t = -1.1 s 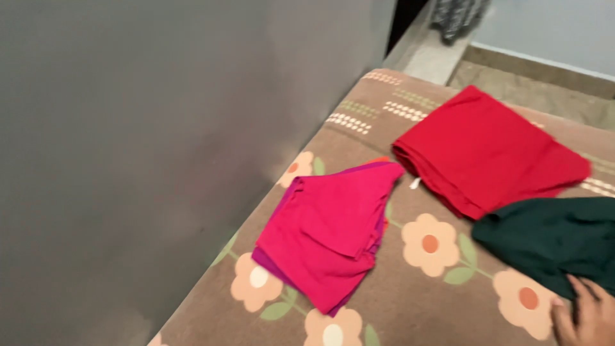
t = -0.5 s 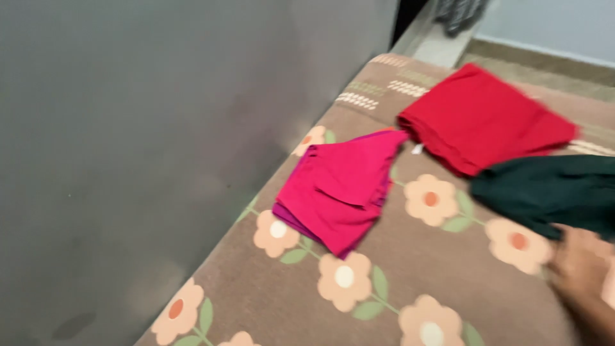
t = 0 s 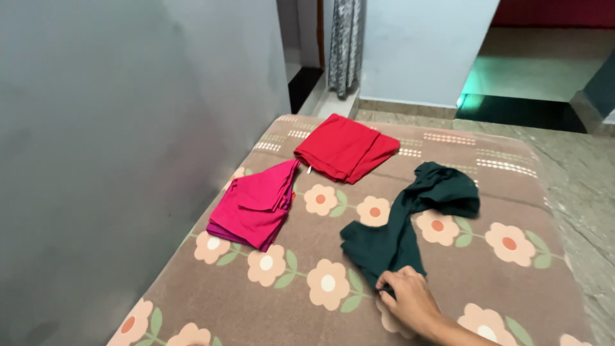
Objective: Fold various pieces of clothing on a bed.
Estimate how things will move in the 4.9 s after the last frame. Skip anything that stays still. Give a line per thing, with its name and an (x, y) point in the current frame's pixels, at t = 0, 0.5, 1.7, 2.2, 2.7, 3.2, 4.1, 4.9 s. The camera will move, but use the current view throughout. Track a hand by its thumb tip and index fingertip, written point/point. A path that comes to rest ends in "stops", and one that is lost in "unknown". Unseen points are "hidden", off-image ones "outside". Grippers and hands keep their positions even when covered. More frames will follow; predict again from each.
dark green blouse: (399, 226) (413, 235) (339, 267) (381, 281) (403, 284) (426, 253) (461, 296) (495, 231)
left hand: (215, 335)/(211, 324) (372, 305)/(361, 282) unknown
right hand: (383, 293)/(381, 284) (404, 301)/(380, 275) (459, 230)/(464, 221) (479, 261)/(480, 228) (403, 305)/(383, 281) (475, 231)/(463, 227) (467, 248)/(451, 211) (599, 166)/(587, 160)

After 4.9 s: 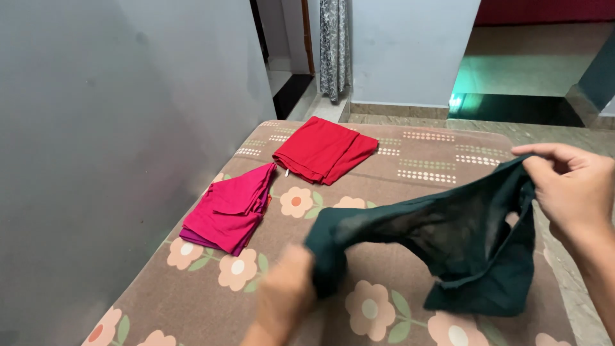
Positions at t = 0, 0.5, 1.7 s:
dark green blouse: (437, 226) (433, 280) (412, 219)
left hand: (299, 269)/(301, 263) (395, 298)/(388, 273) (255, 228)/(252, 193)
right hand: (527, 157)/(516, 151) (504, 195)/(494, 188) (567, 182)/(563, 174)

